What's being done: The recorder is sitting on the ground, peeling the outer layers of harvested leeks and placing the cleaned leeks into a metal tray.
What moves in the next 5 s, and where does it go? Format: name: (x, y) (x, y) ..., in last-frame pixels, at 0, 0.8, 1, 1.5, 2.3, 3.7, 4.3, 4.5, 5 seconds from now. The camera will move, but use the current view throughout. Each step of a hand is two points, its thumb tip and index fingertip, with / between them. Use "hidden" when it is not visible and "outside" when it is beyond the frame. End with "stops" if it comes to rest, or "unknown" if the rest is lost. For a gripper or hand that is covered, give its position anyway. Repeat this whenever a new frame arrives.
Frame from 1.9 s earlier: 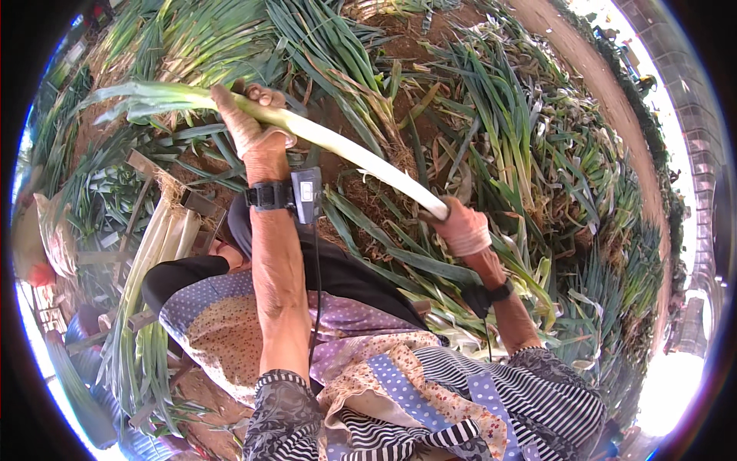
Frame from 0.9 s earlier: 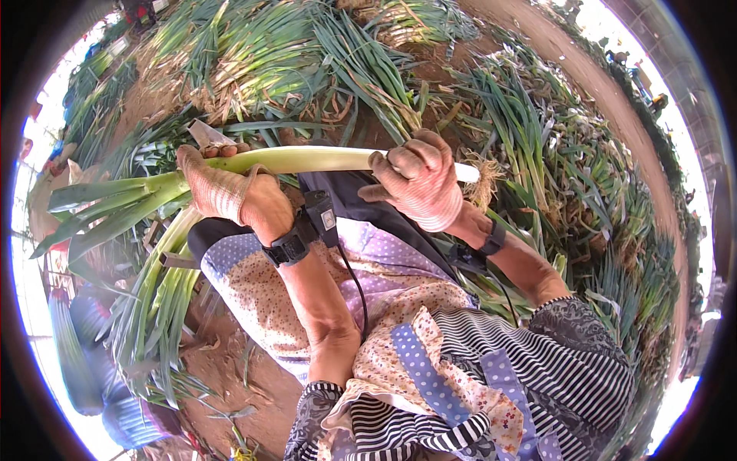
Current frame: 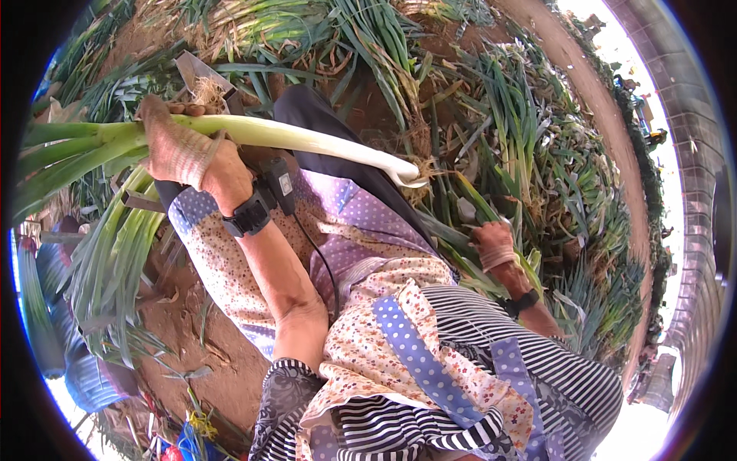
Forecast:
long leek with white stalk and green leaves: (244, 130) (240, 137) (244, 134) (240, 134) (242, 128) (259, 133) (263, 131) (263, 131) (265, 136)
left hand: (157, 96)/(165, 107) (164, 91)/(148, 126) (162, 91)/(150, 125) (163, 89)/(151, 117) (171, 88)/(144, 107) (135, 119)/(152, 96) (137, 114)/(151, 90) (138, 113)/(151, 97) (120, 149)/(155, 100)
right hand: (469, 239)/(472, 234) (410, 194)/(424, 195) (441, 208)/(453, 209) (392, 130)/(405, 111) (396, 119)/(410, 100) (367, 177)/(369, 131) (421, 161)/(430, 138) (453, 178)/(462, 160) (399, 157)/(417, 127)

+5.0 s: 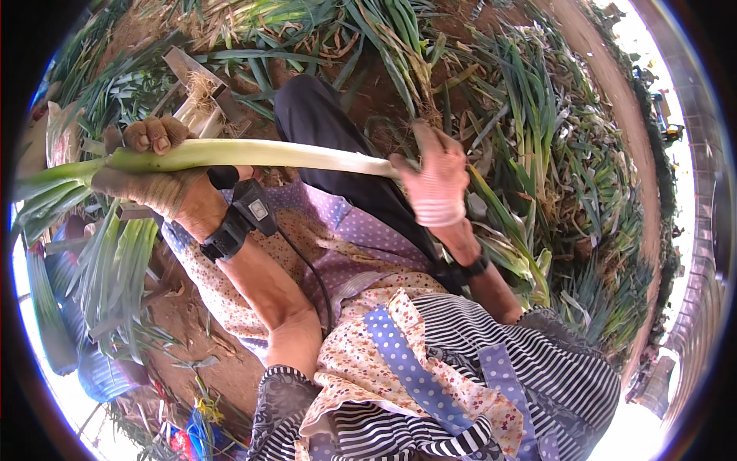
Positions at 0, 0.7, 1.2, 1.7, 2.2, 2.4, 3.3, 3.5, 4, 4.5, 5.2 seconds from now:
long leek with white stalk and green leaves: (244, 152) (245, 157) (248, 174) (258, 179) (267, 153) (259, 159) (258, 153) (259, 152) (251, 157) stops
left hand: (93, 193)/(123, 129) (102, 202)/(127, 148) (107, 216)/(119, 173) (106, 201)/(115, 191) (110, 184)/(135, 145) (117, 185)/(141, 152) (148, 138)/(157, 148) (159, 133)/(163, 147) (157, 137)/(159, 153) (159, 135)/(153, 159) (155, 133)/(151, 156)
right hand: (402, 158)/(422, 126) (400, 183)/(399, 155) (406, 160)/(408, 150) (440, 179)/(443, 172) (435, 189)/(439, 160) (421, 190)/(418, 158) (487, 167)/(491, 148) (481, 174)/(493, 148) (427, 179)/(424, 159) (428, 170)/(430, 151) (475, 208)/(477, 207)

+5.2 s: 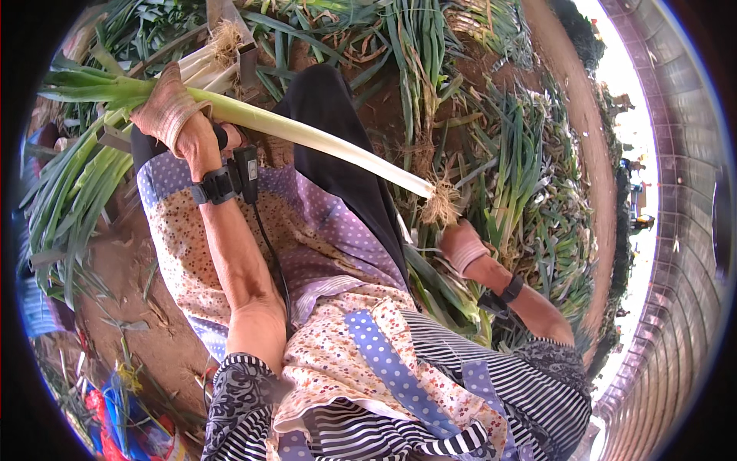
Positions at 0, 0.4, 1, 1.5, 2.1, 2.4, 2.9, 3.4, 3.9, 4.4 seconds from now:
long leek with white stalk and green leaves: (256, 119) (245, 102) (158, 89) (94, 80) (120, 100) (120, 107) (146, 68) (181, 48) (245, 2) (313, 9)
left hand: (175, 57)/(158, 81) (169, 57)/(170, 72) (90, 68)/(94, 64) unknown
right hand: (447, 243)/(449, 242) (428, 196)/(460, 159) (448, 224)/(453, 216) (319, 85)/(341, 44) (311, 150)/(309, 154) (323, 134)/(323, 129) (332, 133)/(348, 109) (368, 158)/(384, 138) (393, 193)/(396, 183) (416, 201)/(411, 191)

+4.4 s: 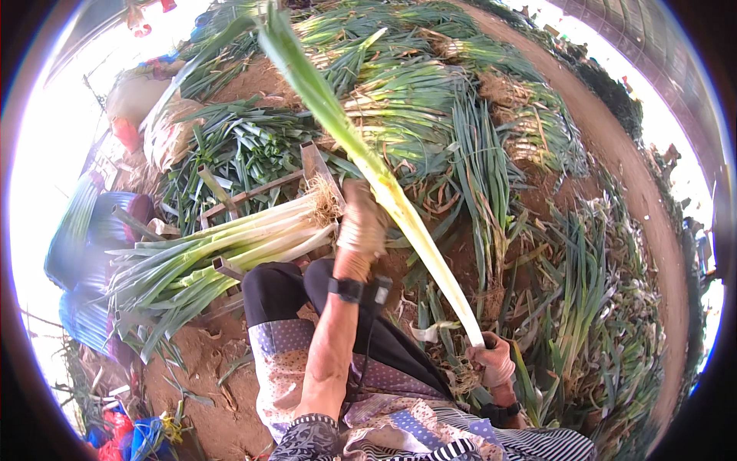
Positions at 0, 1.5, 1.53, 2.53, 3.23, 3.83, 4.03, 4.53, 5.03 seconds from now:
long leek with white stalk and green leaves: (382, 184) (379, 223) (377, 223) (366, 231) (364, 232) (356, 242) (363, 246) (361, 249) (360, 237)
left hand: (353, 178)/(388, 180) (362, 189)/(369, 184) (361, 190)/(367, 187) (324, 182)/(352, 186) (292, 207)/(348, 213) (308, 211)/(334, 229) (319, 206)/(338, 228) (314, 203)/(334, 223) (295, 206)/(343, 195)
right hand: (472, 350)/(470, 341) (529, 369)/(534, 368) (525, 356)/(532, 354) (482, 363)/(479, 352) (462, 290)/(479, 267) (401, 258)/(410, 244) (395, 271)/(399, 257) (397, 290)/(396, 277) (437, 276)/(449, 264)

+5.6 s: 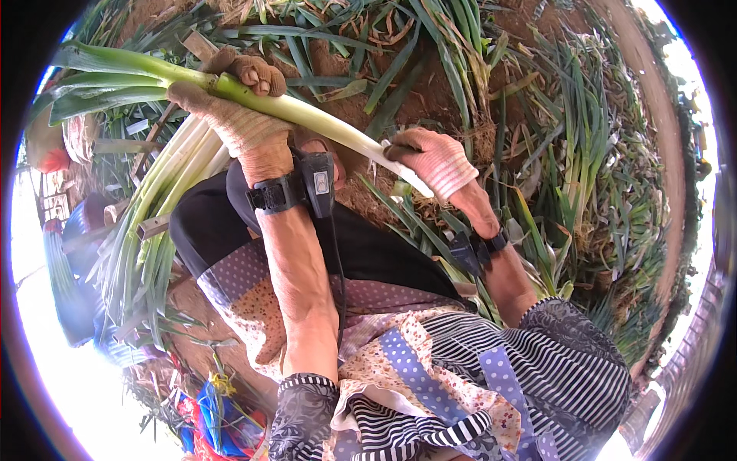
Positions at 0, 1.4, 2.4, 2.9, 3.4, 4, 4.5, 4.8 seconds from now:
long leek with white stalk and green leaves: (282, 107) (261, 151) (183, 243) (185, 278) (188, 284) (191, 273) (227, 234) (224, 229)
left hand: (157, 110)/(234, 58) (107, 176)/(150, 139) (91, 305)/(99, 252) (128, 383)/(102, 314) (132, 384)/(97, 337) (120, 377)/(99, 305) (111, 295)/(123, 247) (115, 273)/(133, 236)
right hand: (393, 155)/(395, 141) (461, 204)/(480, 157) (348, 140)/(346, 105) (389, 149)/(387, 120) (415, 171)/(411, 170) (474, 161)/(476, 147) (420, 184)/(405, 158) (413, 184)/(409, 161)

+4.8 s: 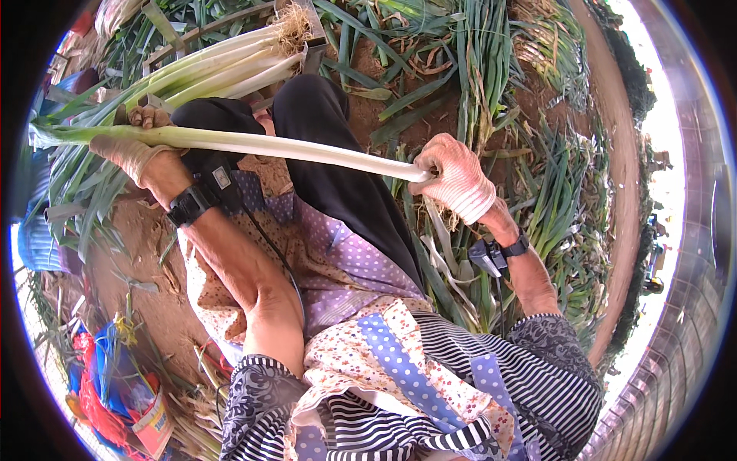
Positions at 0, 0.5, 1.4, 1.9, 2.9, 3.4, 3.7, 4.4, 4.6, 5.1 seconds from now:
long leek with white stalk and green leaves: (236, 142) (234, 139) (232, 124) (225, 123) (233, 119) (212, 116) (190, 107) (218, 60) (236, 61) (149, 10)
left hand: (87, 135)/(128, 107) (115, 105)/(135, 110) (143, 84)/(148, 99) (130, 94)/(139, 96) (136, 87)/(142, 102) (132, 95)/(138, 107) (165, 77)/(162, 85) (243, 33)/(231, 37) (216, 30)/(221, 28) unknown
right hand: (416, 188)/(426, 165) (417, 174)/(420, 156) (416, 165)/(413, 158) (385, 196)/(393, 165) (400, 180)/(400, 173) (462, 201)/(466, 188) (409, 190)/(434, 146) (469, 163)/(473, 151) (423, 171)/(423, 150) (351, 30)/(354, 4)

